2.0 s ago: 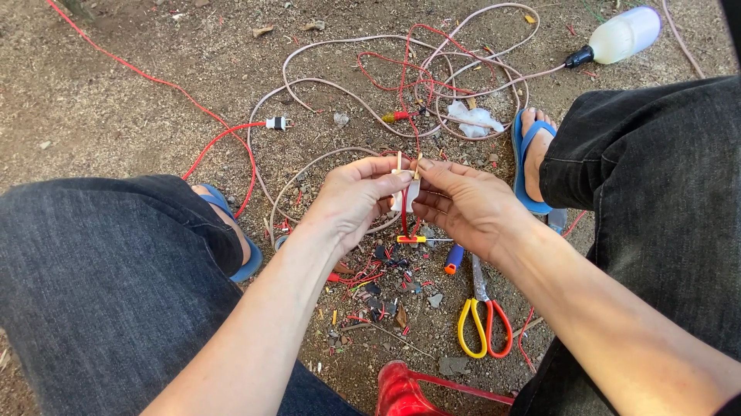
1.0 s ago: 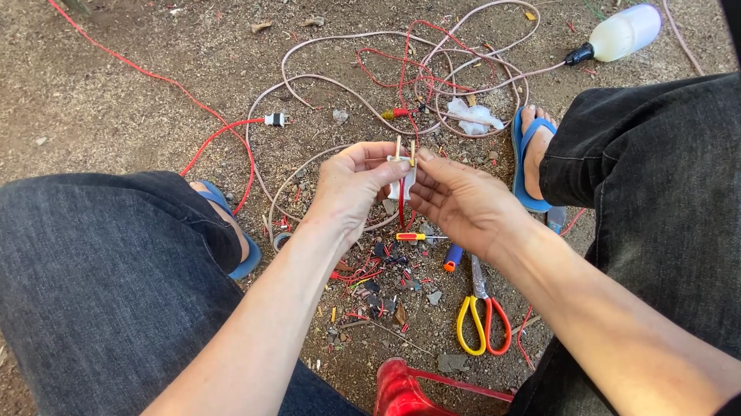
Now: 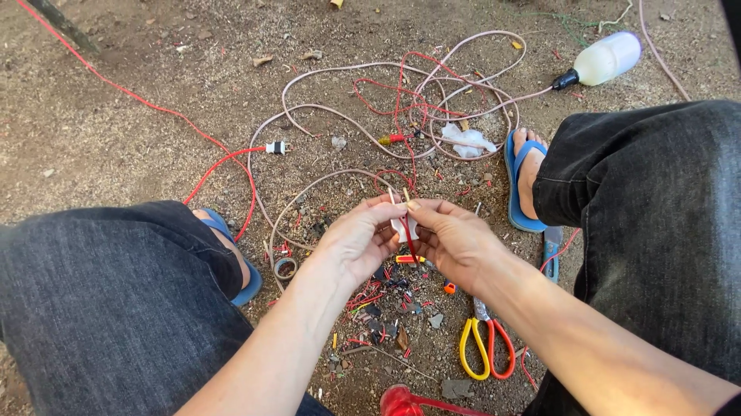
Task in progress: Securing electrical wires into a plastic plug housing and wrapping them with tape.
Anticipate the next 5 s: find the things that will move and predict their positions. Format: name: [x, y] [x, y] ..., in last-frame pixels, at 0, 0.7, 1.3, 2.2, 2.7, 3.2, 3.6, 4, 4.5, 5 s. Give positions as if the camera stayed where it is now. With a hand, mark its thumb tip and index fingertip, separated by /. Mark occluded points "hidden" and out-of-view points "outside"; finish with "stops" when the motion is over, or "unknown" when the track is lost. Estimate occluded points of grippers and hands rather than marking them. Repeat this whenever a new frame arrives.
white plastic plug with brass pins: [403, 224] [404, 230] [401, 229] [404, 210] [404, 209] [405, 208] [406, 207] [399, 214] stops
left hand: [405, 206]/[396, 196] [400, 210]/[394, 204] [398, 210]/[396, 199] [390, 182]/[394, 182] [393, 180]/[395, 179] [386, 176]/[397, 181] [402, 192]/[397, 186] [399, 202]/[400, 193] [400, 198]/[398, 192] [405, 195]/[397, 198]
right hand: [409, 200]/[411, 203] [408, 206]/[412, 208] [405, 205]/[408, 207] [411, 189]/[411, 187] [408, 184]/[409, 185] [411, 187]/[412, 186] [410, 185]/[412, 185] [405, 198]/[406, 194] stops

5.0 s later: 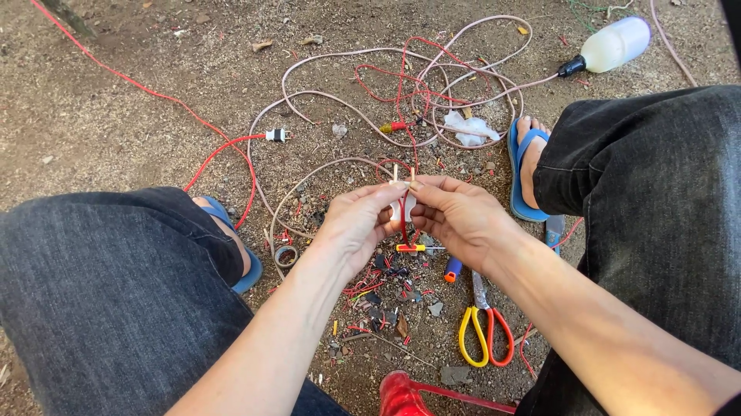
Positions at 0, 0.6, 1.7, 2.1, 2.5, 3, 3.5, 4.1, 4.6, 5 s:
white plastic plug with brass pins: [402, 202] [400, 204] [395, 217] [391, 210] [379, 205] [382, 204] [382, 204] [385, 204] stops
thin red electrical wire: [404, 230] [398, 232] [411, 181] [411, 180] [393, 237] stops
left hand: [407, 183]/[399, 186] [400, 187]/[400, 194] [398, 205]/[396, 211] [401, 206]/[399, 211] [386, 195]/[387, 203] [391, 196]/[392, 201] [389, 195]/[390, 203] [391, 196]/[392, 205] [392, 194]/[394, 202] [398, 190]/[396, 194]
right hand: [413, 184]/[412, 182] [409, 187]/[410, 183] [408, 199]/[410, 203] [408, 193]/[408, 198] [405, 195]/[406, 202] [402, 205]/[400, 207] [406, 198]/[406, 201] [402, 200]/[402, 202] [404, 200]/[405, 205] [406, 193]/[406, 196]

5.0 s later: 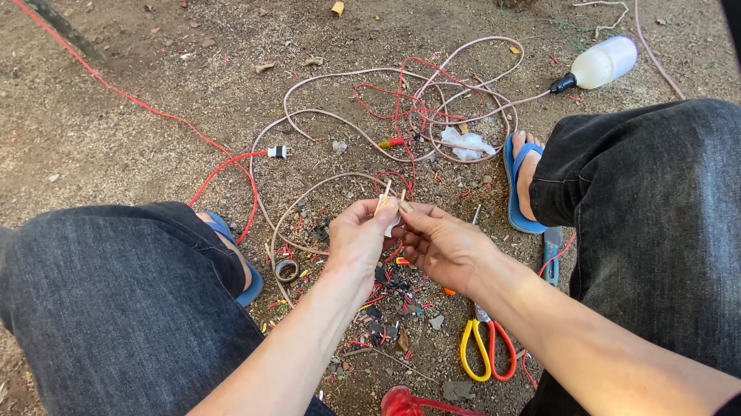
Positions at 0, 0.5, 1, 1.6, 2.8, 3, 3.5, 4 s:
white plastic plug with brass pins: [388, 215] [391, 216] [386, 199] [397, 201] [394, 196] [393, 194] [385, 197] [388, 206]
thin red electrical wire: [395, 251] [386, 244] [377, 233] [383, 232] [391, 240] [391, 240] [374, 244] [372, 243]
left hand: [396, 202]/[394, 206] [393, 202]/[391, 206] [389, 184]/[386, 190] [405, 187]/[398, 192] [409, 201]/[400, 198] [410, 199]/[398, 197] [402, 198]/[393, 198] [398, 205]/[392, 207]
right hand: [404, 205]/[404, 208] [404, 202]/[404, 206] [412, 171]/[407, 180] [409, 176]/[410, 179] [413, 177]/[412, 187] [414, 175]/[410, 185] [407, 182]/[404, 187] [407, 193]/[404, 196]

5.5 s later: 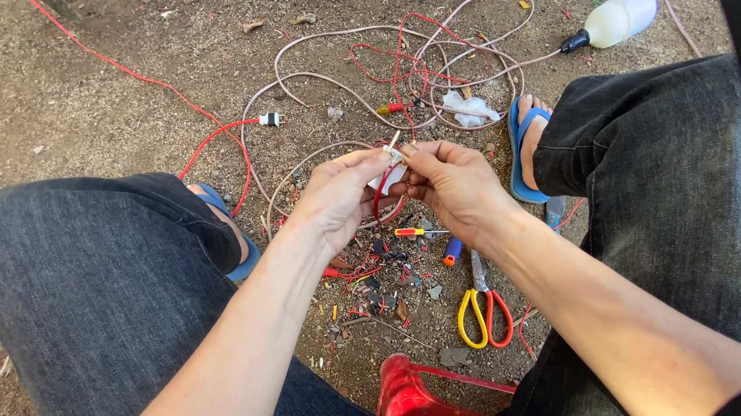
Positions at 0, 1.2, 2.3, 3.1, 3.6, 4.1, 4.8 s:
white plastic plug with brass pins: [388, 171] [383, 178] [386, 172] [387, 176] [391, 183] [384, 189] [384, 192]
thin red electrical wire: [377, 205] [370, 208] [370, 211] [384, 211] [386, 218] [366, 220] [363, 224]
left hand: [391, 155]/[391, 153] [384, 163]/[383, 166] [400, 172]/[390, 167] [403, 179]/[394, 171] [405, 184]/[396, 178] [400, 188]/[389, 182] [397, 191]/[387, 183]
right hand: [405, 147]/[405, 153] [404, 153]/[405, 165] [411, 151]/[407, 162] [407, 159]/[404, 173] [415, 166]/[407, 174] [406, 171]/[401, 180] [408, 175]/[401, 183]

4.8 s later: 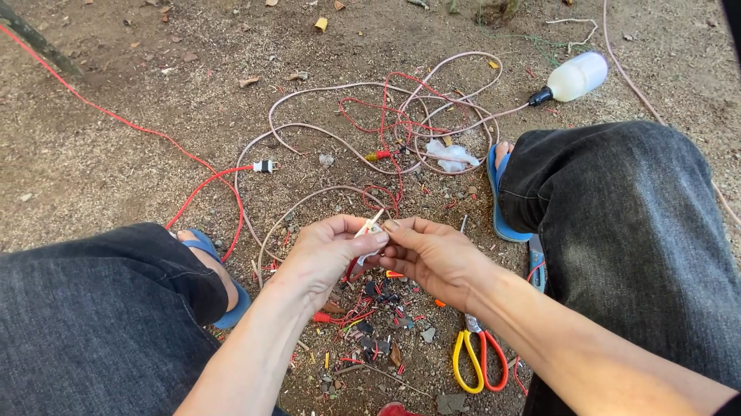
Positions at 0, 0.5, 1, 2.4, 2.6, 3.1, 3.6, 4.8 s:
thin red electrical wire: [350, 269] [349, 268] [349, 267] [352, 269] [354, 269] [355, 272] [357, 271] [365, 273]
left hand: [381, 238]/[372, 229] [384, 235]/[373, 225] [381, 239]/[371, 231] [385, 238]/[375, 231] [384, 237]/[375, 231] [386, 238]/[376, 233] [386, 238]/[377, 233] [393, 236]/[388, 236]

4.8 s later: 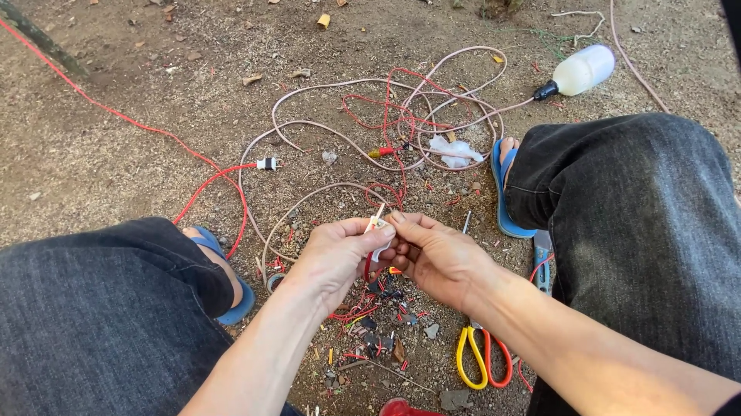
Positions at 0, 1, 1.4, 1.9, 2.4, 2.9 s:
left hand: [394, 230]/[390, 229] [395, 236]/[386, 226] [390, 241]/[383, 225] [386, 240]/[380, 225] [385, 244]/[378, 227] [385, 246]/[379, 231]
right hand: [395, 211]/[392, 217] [393, 215]/[395, 227] [394, 220]/[396, 231] [396, 225]/[396, 231] [394, 231]/[394, 236] [394, 234]/[395, 239]

